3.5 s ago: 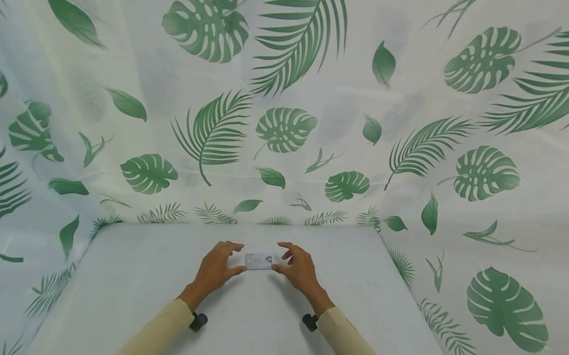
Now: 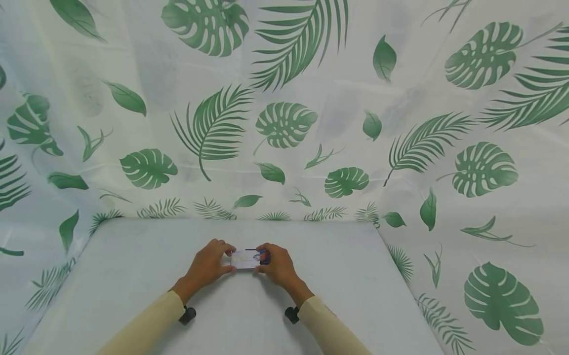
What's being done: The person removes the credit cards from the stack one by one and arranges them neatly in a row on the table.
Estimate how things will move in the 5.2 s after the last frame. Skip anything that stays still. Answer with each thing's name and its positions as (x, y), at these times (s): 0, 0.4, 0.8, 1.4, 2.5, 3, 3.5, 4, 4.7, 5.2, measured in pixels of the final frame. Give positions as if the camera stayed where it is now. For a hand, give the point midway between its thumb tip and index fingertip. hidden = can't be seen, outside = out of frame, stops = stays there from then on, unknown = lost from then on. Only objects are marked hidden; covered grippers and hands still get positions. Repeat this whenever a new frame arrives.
pale lavender credit card: (245, 259) (241, 262) (236, 264) (231, 268) (218, 273) (211, 276) (207, 277) (201, 278) (193, 280) (186, 282)
left hand: (245, 260) (240, 262) (235, 265) (230, 268) (217, 272) (210, 274) (205, 276) (200, 277) (192, 279) (186, 281)
right hand: (266, 259) (262, 262) (258, 265) (252, 268) (240, 273) (233, 275) (228, 276) (223, 277) (215, 279) (209, 281)

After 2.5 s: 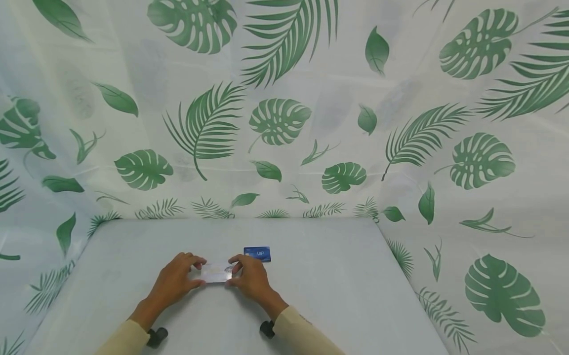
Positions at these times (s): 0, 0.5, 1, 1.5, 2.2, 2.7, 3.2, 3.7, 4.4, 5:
pale lavender credit card: (216, 272) (209, 275) (205, 276) (200, 277) (191, 280) (184, 281) (179, 283) (173, 285) stops
left hand: (215, 272) (209, 274) (203, 275) (199, 277) (190, 279) (184, 281) (178, 282) stops
right hand: (238, 272) (232, 273) (227, 275) (221, 276) (214, 278) (208, 280) (202, 281) (195, 283) stops

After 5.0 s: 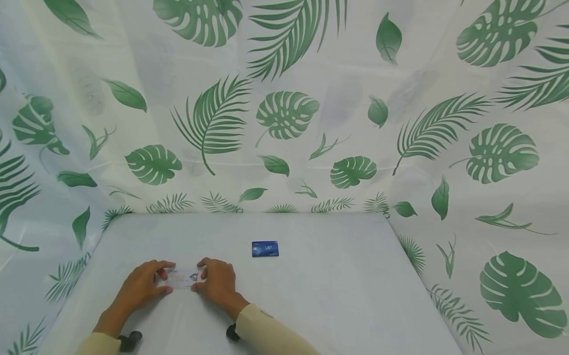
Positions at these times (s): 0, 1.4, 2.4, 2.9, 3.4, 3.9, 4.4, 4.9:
pale lavender credit card: (181, 279) (193, 282) stops
left hand: (184, 277) (213, 261) (227, 256) (230, 254) (232, 252) (237, 249) (240, 248) (244, 246)
right hand: (206, 274) (235, 260) (248, 256) (249, 255) (254, 254) (258, 252) (262, 250) (267, 248)

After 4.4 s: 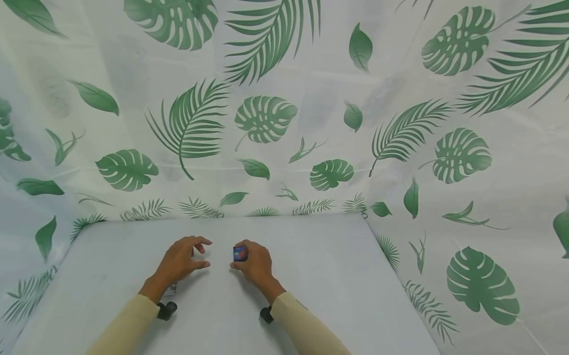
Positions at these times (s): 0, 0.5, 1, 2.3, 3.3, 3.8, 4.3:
left hand: (221, 253) (225, 251) (231, 251) (243, 252) (246, 252) (243, 253) (238, 255)
right hand: (244, 254) (248, 252) (255, 250) (265, 250) (265, 251) (262, 251) (258, 254)

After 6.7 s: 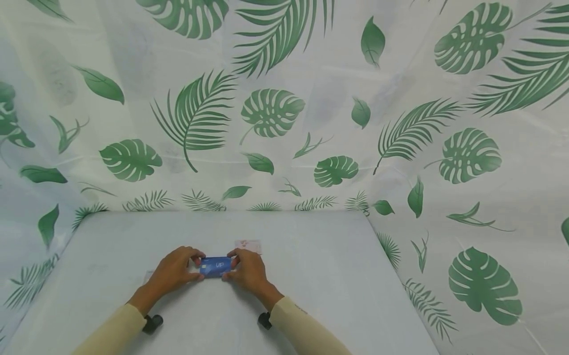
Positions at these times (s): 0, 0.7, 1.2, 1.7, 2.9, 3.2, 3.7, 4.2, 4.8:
blue credit card: (216, 266) (210, 271) (204, 273) (200, 273) (201, 274) stops
left hand: (214, 266) (208, 270) (202, 272) (199, 274) (206, 270) (210, 266) (219, 261) (226, 256) (235, 252)
right hand: (236, 265) (230, 269) (224, 271) (221, 272) (229, 267) (234, 264) (241, 260) (247, 256) (255, 251)

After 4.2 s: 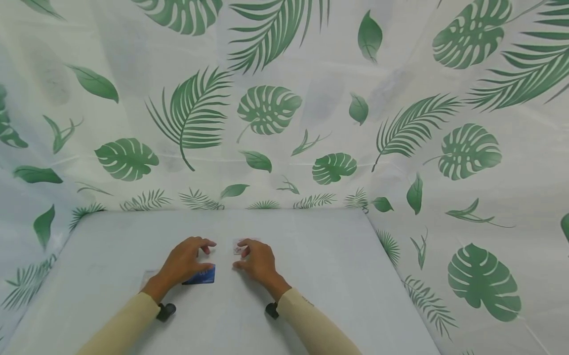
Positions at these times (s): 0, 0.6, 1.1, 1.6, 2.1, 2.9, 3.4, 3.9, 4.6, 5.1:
left hand: (225, 255) (233, 251) (240, 249) (243, 247) (245, 246) (247, 245) (248, 245) (246, 246) (244, 252) (242, 257)
right hand: (246, 254) (254, 250) (260, 246) (264, 244) (266, 244) (265, 245) (265, 244) (264, 245) (262, 251) (261, 256)

